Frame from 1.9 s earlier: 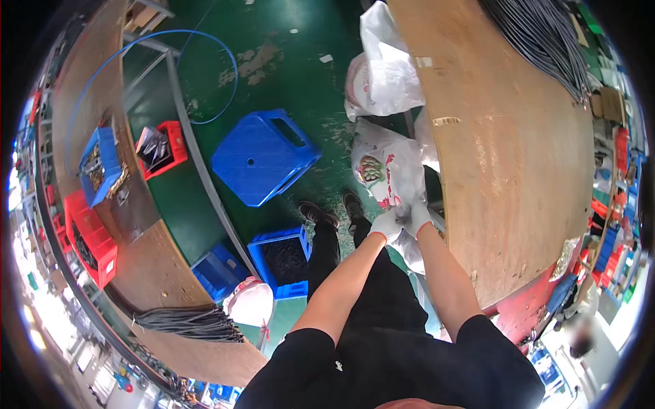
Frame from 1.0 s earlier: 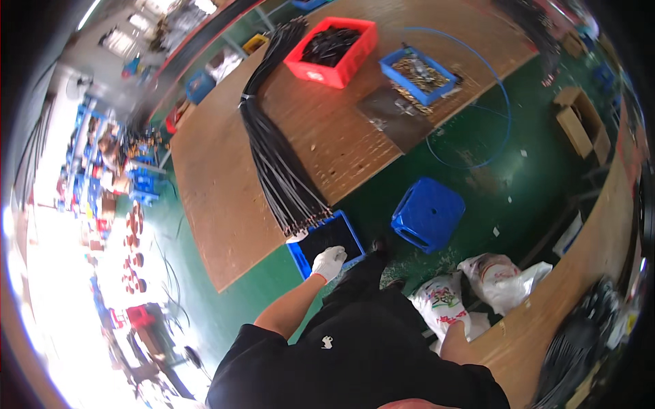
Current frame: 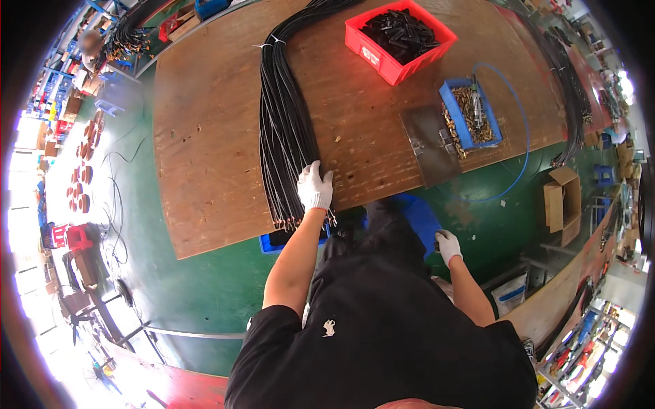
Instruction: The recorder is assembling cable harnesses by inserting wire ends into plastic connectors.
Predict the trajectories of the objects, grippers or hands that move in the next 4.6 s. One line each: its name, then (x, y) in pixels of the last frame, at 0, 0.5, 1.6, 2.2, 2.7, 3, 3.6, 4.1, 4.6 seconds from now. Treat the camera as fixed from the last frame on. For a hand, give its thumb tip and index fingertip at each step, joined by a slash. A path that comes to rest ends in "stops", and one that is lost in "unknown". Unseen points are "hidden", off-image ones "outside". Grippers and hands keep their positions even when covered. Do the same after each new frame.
bundle of black cables: (280, 102) (276, 90) (276, 90) (276, 90) (276, 90) (276, 90) (279, 108) (278, 114) (306, 137)
red bin of black connectors: (400, 39) (400, 39) (400, 39) (400, 39) (400, 39) (402, 40) (393, 45) (390, 44) (395, 53)
small brass fitting: (338, 138) (330, 142) (447, 111) hidden hidden hidden hidden hidden hidden
left hand: (333, 174)/(320, 162) (336, 148)/(332, 145) (438, 117)/(443, 105) (433, 143)/(430, 141) (332, 197)/(330, 199) (335, 239)/(336, 239) (327, 200)/(307, 197) (277, 113)/(251, 116) (321, 102)/(282, 104)
right hand: (439, 233)/(438, 230) (452, 201)/(450, 201) (466, 219)/(463, 219) (460, 210)/(457, 209) (441, 98)/(443, 79) (408, 81)/(411, 71) (376, 78)/(386, 72) stops

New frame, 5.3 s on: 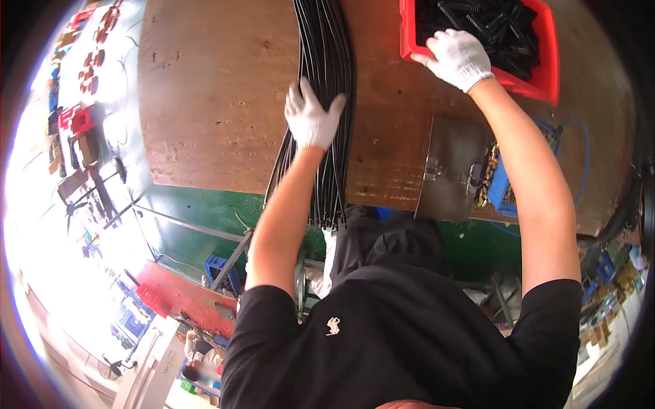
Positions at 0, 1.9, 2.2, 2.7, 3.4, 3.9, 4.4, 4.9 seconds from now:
bundle of black cables: (326, 66) (327, 60) (328, 64) (322, 54) (320, 56) (323, 55) (325, 64) (327, 87)
handful of black plastic connectors: hidden (512, 25) (516, 26) (513, 31) (497, 31) (492, 38) (514, 57) (405, 212)
left hand: (344, 100)/(302, 81) (350, 177)/(320, 163) (348, 171)/(324, 158) (348, 171)/(335, 166) (349, 171)/(336, 168) (351, 170)/(337, 170) (355, 176)/(354, 172) (366, 178)/(370, 175)
right hand: (419, 56)/(442, 51) (502, 27)/(513, 21) (508, 25)/(515, 22) (514, 40)/(517, 28) (507, 48)/(502, 28) (502, 49)/(493, 33) (500, 60)/(497, 50) (400, 219)/(398, 209)

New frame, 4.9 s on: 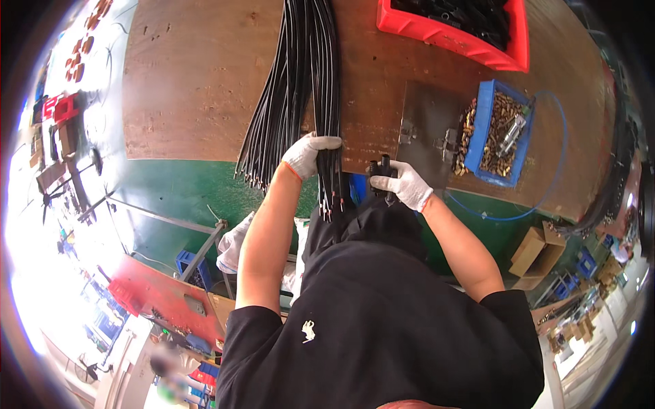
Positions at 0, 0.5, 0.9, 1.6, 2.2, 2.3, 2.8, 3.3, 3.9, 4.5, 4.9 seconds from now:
bundle of black cables: (306, 56) (305, 66) (305, 57) (306, 63) (303, 68) stops
handful of black plastic connectors: (382, 173) (374, 211) (369, 196) (356, 112) (367, 200) (366, 203) (369, 207) (359, 169) (365, 150) (358, 154) (367, 199)
right hand: (376, 179)/(373, 172) (364, 222)/(366, 214) (361, 204)/(363, 201) (346, 123)/(357, 130) (358, 208)/(363, 201) (357, 211)/(362, 204) (356, 212)/(356, 206) (345, 155)/(345, 157) (360, 126)/(349, 123) (360, 135)/(354, 128) (358, 207)/(363, 193)

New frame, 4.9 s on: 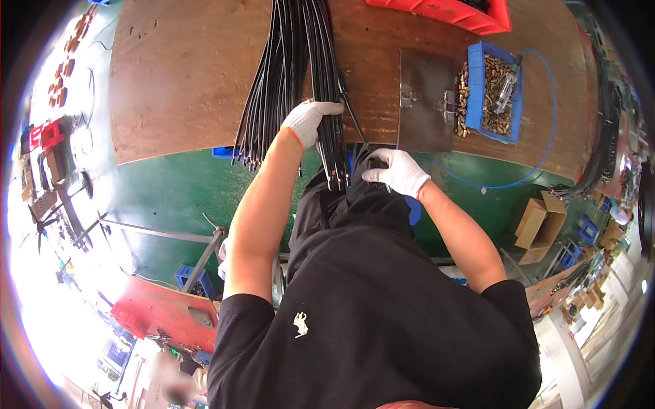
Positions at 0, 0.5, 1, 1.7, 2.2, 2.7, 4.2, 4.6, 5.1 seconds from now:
handful of black plastic connectors: (375, 168) (375, 185) (370, 153) (359, 123) (361, 139) (370, 169) (357, 104) (369, 147) (385, 183)
left hand: (340, 107)/(343, 107) (349, 107)/(349, 104) (349, 107)/(347, 106) (349, 104)/(350, 105) (342, 105)/(342, 105) (337, 105)/(340, 106) (328, 112)/(330, 111) (341, 110)/(342, 109) (348, 105)/(348, 102)
right hand: (367, 176)/(369, 163) (370, 199)/(371, 181) (351, 146)/(350, 144) (351, 101)/(344, 105) (342, 127)/(341, 125) (363, 177)/(363, 171) (346, 90)/(339, 87) (364, 144)/(358, 130) (382, 196)/(376, 174)

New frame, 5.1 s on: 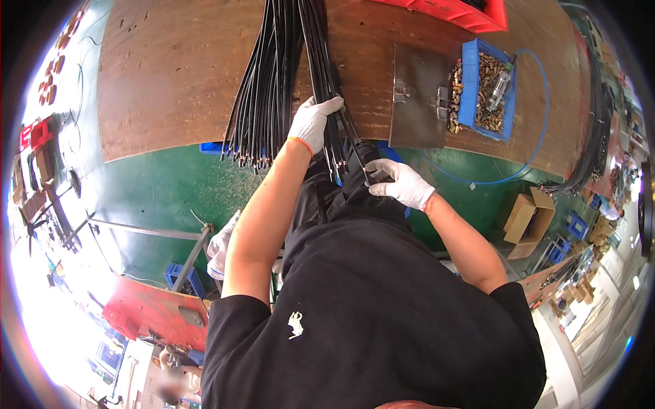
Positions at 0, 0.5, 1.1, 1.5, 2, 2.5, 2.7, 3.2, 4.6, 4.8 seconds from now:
bundle of black cables: (292, 43) (290, 33) (294, 39) (293, 36) (294, 42) (290, 31) (293, 27) (289, 18) (285, 6) (285, 6)
handful of black plastic connectors: (379, 179) (361, 154) (350, 99) (358, 140) (361, 175) (339, 130) (329, 82) hidden hidden hidden
left hand: (343, 100)/(342, 97) (343, 100)/(342, 98) (321, 104)/(324, 103) (329, 105)/(329, 104) (335, 103)/(333, 100) (332, 100)/(331, 102) (321, 101)/(322, 103) (322, 103)/(317, 107) (310, 105)/(310, 111) (309, 105)/(310, 111)
right hand: (375, 191)/(369, 170) (356, 152)/(364, 147) (355, 88)/(347, 77) (358, 145)/(355, 132) (359, 186)/(355, 167) (338, 138)/(338, 127) (328, 85)/(334, 76) (378, 71)/(378, 68) outside outside

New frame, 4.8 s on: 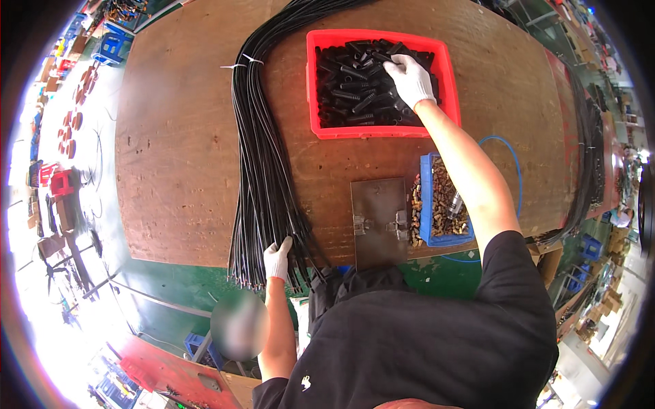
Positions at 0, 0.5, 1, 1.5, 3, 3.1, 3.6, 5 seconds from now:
bundle of black cables: (260, 143) (262, 145) (265, 143) (262, 151) (262, 186) (262, 190) (259, 193) (261, 200)
handful of black plastic connectors: (395, 67) (360, 63) (382, 74) (390, 128) (331, 260) (338, 275) (344, 295) (315, 260)
left hand: (291, 238)/(293, 240) (292, 239)/(294, 241) (295, 237)/(297, 241) (289, 242)/(293, 246) (293, 249)/(296, 246) (298, 248)/(299, 247) (304, 245)/(304, 245) (291, 250)/(293, 253)
right hand: (390, 65)/(394, 58) (378, 70)/(363, 57) (388, 82)/(389, 70) (376, 148)/(383, 135) (324, 271)/(327, 261) (330, 289)/(332, 277) (339, 311)/(340, 297) (305, 268)/(302, 260)

